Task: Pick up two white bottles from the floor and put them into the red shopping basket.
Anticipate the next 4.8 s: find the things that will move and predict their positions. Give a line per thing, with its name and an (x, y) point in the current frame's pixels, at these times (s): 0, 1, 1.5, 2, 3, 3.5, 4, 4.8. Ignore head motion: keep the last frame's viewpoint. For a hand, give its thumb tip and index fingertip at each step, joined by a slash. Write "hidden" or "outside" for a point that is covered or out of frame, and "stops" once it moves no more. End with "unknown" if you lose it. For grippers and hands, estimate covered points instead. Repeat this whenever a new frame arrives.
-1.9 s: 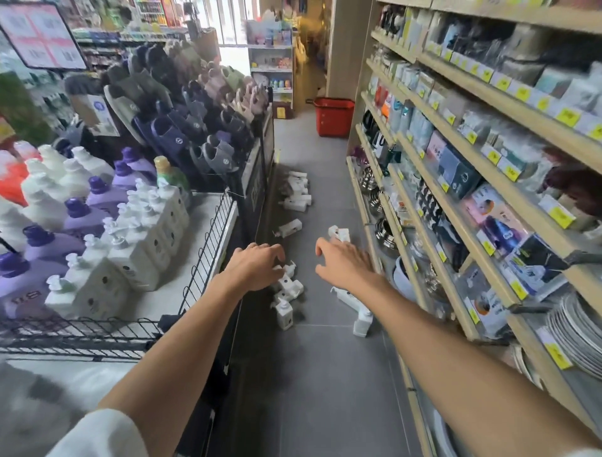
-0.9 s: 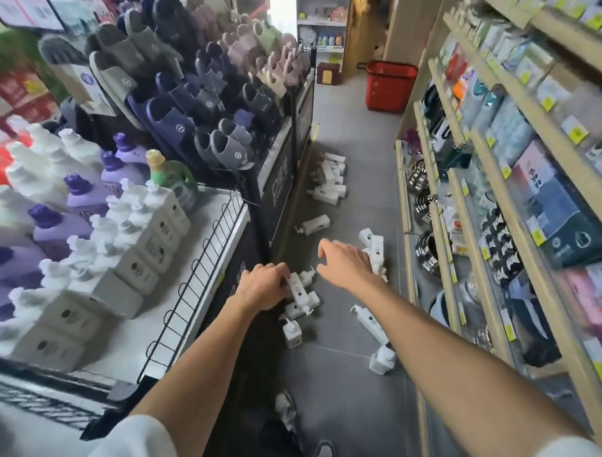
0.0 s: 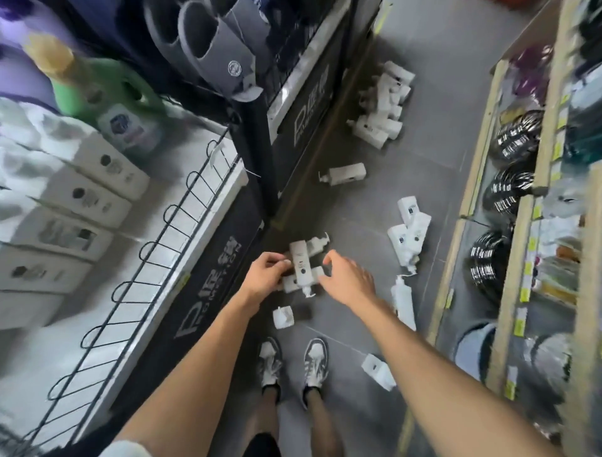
white pump bottle with orange label mark: (283, 318) (283, 318) (289, 322) (283, 285) (128, 431) outside hidden hidden
white pump bottle with orange label mark: (302, 264) (302, 264) (305, 265) (321, 285) (233, 316) outside outside hidden
left hand: (287, 264)/(285, 263) (275, 300)/(280, 313) (290, 314)/(291, 317) (286, 287)/(276, 269) outside/(60, 397) outside unknown
right hand: (323, 272)/(325, 262) (295, 273)/(308, 259) (294, 269)/(307, 260) (317, 279)/(319, 278) (188, 374)/(198, 326) outside unknown

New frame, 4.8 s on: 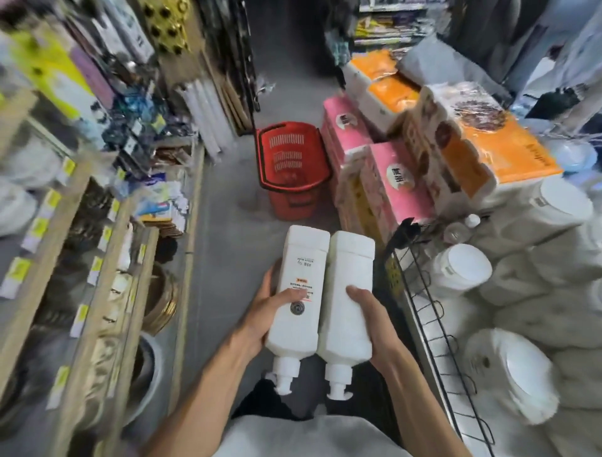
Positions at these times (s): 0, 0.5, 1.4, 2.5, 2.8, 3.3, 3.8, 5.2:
white pump bottle with orange label mark: (299, 294) (252, 208) (256, 114) (268, 108) (281, 136) (286, 169) (286, 182) (284, 162)
white pump bottle with orange label mark: (347, 299) (292, 211) (288, 124) (288, 126) (296, 144) (300, 176) (299, 188) (296, 169)
left hand: (309, 296)/(292, 262) (257, 206)/(251, 187) (258, 109)/(256, 106) (271, 101)/(269, 106) (284, 131)/(281, 135) (290, 166)/(285, 165) (290, 178)/(284, 178) (282, 151)/(283, 146)
right hand: (350, 292)/(335, 290) (288, 198)/(288, 206) (285, 109)/(285, 124) (285, 112)/(288, 127) (295, 136)/(295, 143) (297, 169)/(298, 176) (295, 180)/(299, 188) (290, 155)/(296, 154)

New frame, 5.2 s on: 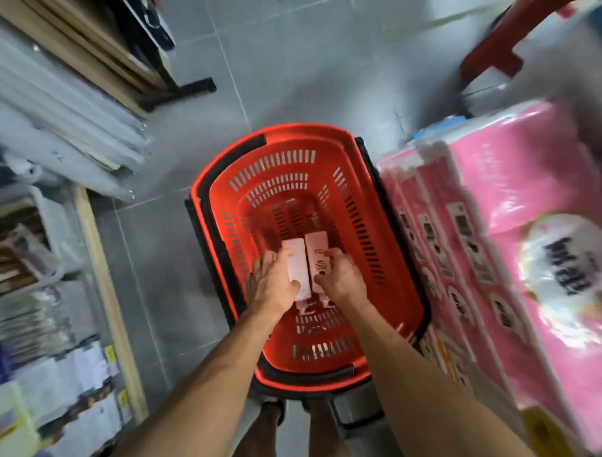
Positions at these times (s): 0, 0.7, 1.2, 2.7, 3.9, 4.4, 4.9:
left hand: (293, 282)/(290, 251) outside/(418, 381) outside unknown
right hand: (316, 278)/(325, 254) outside/(476, 412) outside unknown

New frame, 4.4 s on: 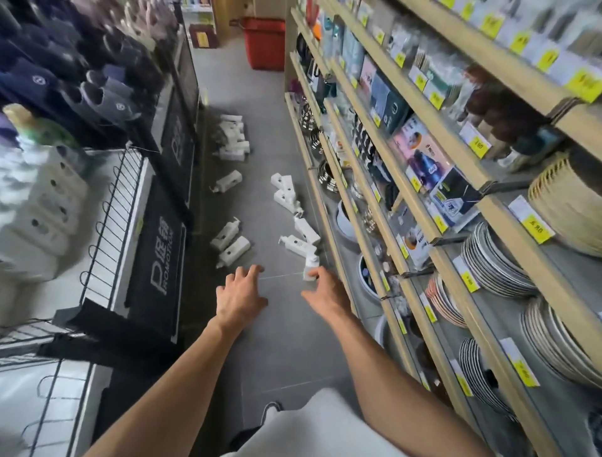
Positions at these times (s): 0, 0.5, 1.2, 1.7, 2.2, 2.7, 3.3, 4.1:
left hand: (265, 300)/(260, 266) (276, 250)/(268, 223) (253, 215)/(246, 195) (245, 199)/(238, 180) (243, 185)/(236, 170) (235, 206)/(229, 196) (236, 245)/(232, 236) (241, 252)/(234, 242)
right hand: (302, 292)/(308, 275) (311, 245)/(315, 233) (293, 212)/(297, 202) (285, 193)/(289, 186) (291, 180)/(292, 174) (292, 200)/(296, 196) (293, 233)/(297, 232) (301, 264)/(310, 265)

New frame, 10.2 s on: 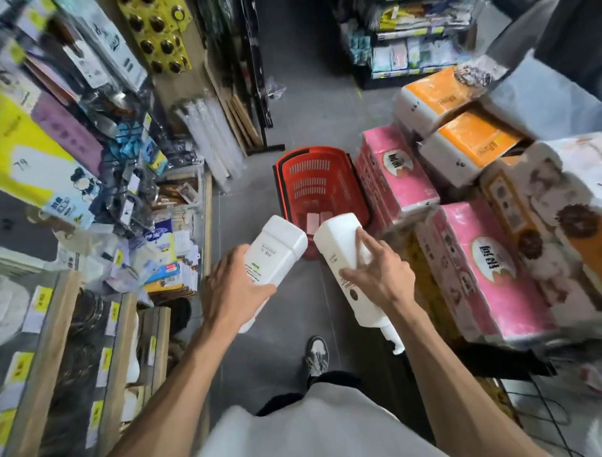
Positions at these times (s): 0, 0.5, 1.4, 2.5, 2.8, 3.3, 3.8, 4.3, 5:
white pump bottle with green label mark: (267, 264) (270, 216) (276, 162) (306, 178) (308, 198) (306, 222) (305, 227) (310, 230) (310, 230)
white pump bottle with round black logo: (353, 270) (348, 223) (342, 187) (340, 185) (335, 200) (330, 224) (331, 230) stops
left hand: (274, 288)/(249, 250) (274, 223)/(256, 198) (277, 156)/(267, 138) (313, 165)/(299, 160) (315, 187)/(299, 182) (313, 214)/(299, 210) (313, 220)/(300, 215) (312, 191)/(312, 181) (335, 121)/(340, 108)
right hand: (343, 269)/(361, 226) (336, 209)/(350, 178) (327, 162)/(351, 143) (330, 164)/(345, 157) (327, 183)/(340, 176) (323, 211)/(334, 204) (327, 219)/(336, 210) (329, 192)/(335, 186) (358, 125)/(371, 120)

